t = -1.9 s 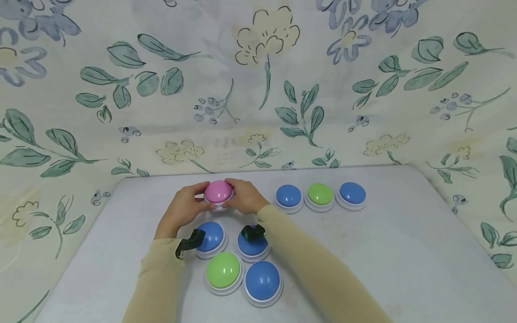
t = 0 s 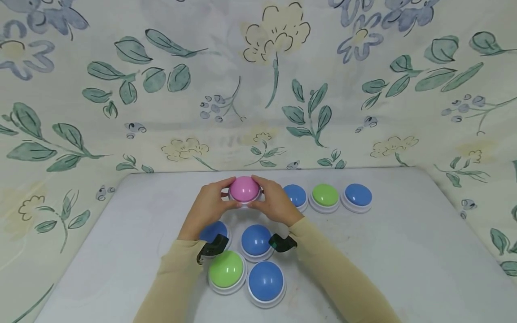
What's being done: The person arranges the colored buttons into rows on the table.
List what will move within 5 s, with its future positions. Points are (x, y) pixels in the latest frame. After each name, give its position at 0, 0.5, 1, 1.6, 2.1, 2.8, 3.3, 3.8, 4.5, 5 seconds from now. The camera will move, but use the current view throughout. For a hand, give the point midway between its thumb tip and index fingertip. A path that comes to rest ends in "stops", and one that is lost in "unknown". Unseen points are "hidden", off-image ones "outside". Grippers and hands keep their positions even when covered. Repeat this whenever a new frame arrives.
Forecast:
pink button with white base: (244, 190) (250, 194) (253, 195) (255, 197) stops
left hand: (226, 190) (232, 192) (235, 195) (240, 197) (240, 198) (238, 194) (226, 200) (227, 213) (232, 227) (238, 235)
right hand: (238, 189) (242, 192) (246, 194) (250, 195) (250, 195) (249, 194) (244, 197) (247, 207) (249, 224) (250, 233)

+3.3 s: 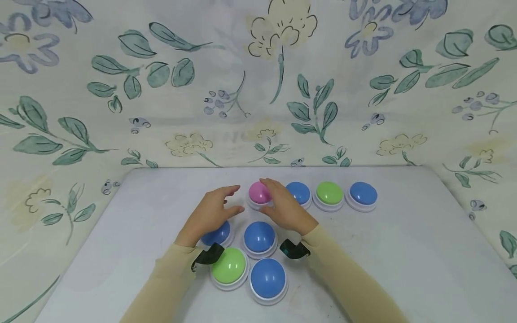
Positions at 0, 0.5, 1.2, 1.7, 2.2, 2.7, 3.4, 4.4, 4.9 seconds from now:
blue button with white base: (259, 239) (259, 239) (259, 239) (259, 239) (260, 239) (259, 239) (259, 239) (275, 230) (290, 229)
left hand: (229, 196) (230, 210) (235, 224) (240, 232) (242, 234) (243, 234) (243, 235) (257, 225) (272, 224)
right hand: (247, 194) (250, 204) (252, 222) (253, 230) (251, 234) (250, 234) (249, 234) (266, 227) (280, 227)

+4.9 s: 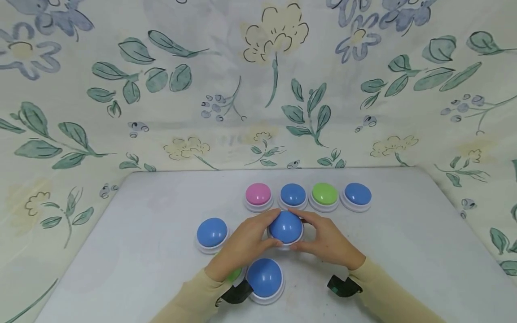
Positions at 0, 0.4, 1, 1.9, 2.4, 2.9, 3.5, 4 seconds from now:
blue button with white base: (286, 229) (300, 229) (327, 233) (356, 234) (366, 233) (372, 231) stops
left hand: (269, 224) (283, 225) (308, 228) (337, 229) (344, 228) (351, 225) stops
right hand: (275, 226) (290, 227) (315, 230) (344, 230) (353, 230) (360, 228) stops

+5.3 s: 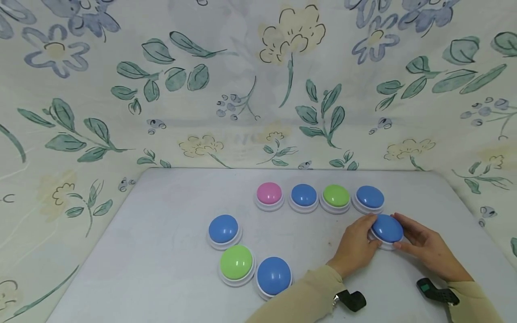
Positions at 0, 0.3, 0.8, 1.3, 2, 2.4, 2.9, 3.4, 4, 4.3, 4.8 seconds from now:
left hand: (363, 226) (363, 223) (360, 217) (323, 206) (290, 212) (272, 223) (261, 245) (255, 264) (255, 271) (256, 272) (260, 272)
right hand: (377, 227) (380, 224) (385, 218) (369, 221) (326, 231) (309, 235) (284, 249) (270, 263) (265, 270) stops

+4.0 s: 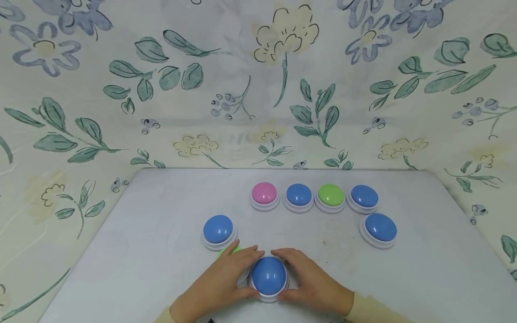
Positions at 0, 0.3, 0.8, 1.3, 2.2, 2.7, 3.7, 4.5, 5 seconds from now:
blue button with white base: (269, 277) (269, 277) (270, 277) (274, 271) (289, 261) (301, 254) (317, 241) (331, 231) (337, 228)
left hand: (250, 271) (251, 273) (255, 272) (258, 265) (273, 254) (283, 247) (300, 236) (312, 226) unknown
right hand: (260, 271) (259, 271) (260, 272) (264, 267) (278, 256) (289, 249) (306, 238) (320, 228) (327, 223)

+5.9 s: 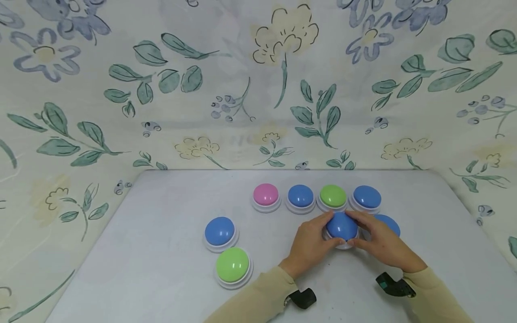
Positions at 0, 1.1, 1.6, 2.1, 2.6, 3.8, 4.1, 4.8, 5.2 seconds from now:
left hand: (324, 224) (323, 224) (322, 223) (322, 222) (303, 224) (231, 239) (222, 246) (211, 259) (212, 264)
right hand: (332, 225) (331, 226) (330, 225) (328, 224) (318, 227) (271, 239) (257, 245) (231, 255) (225, 260)

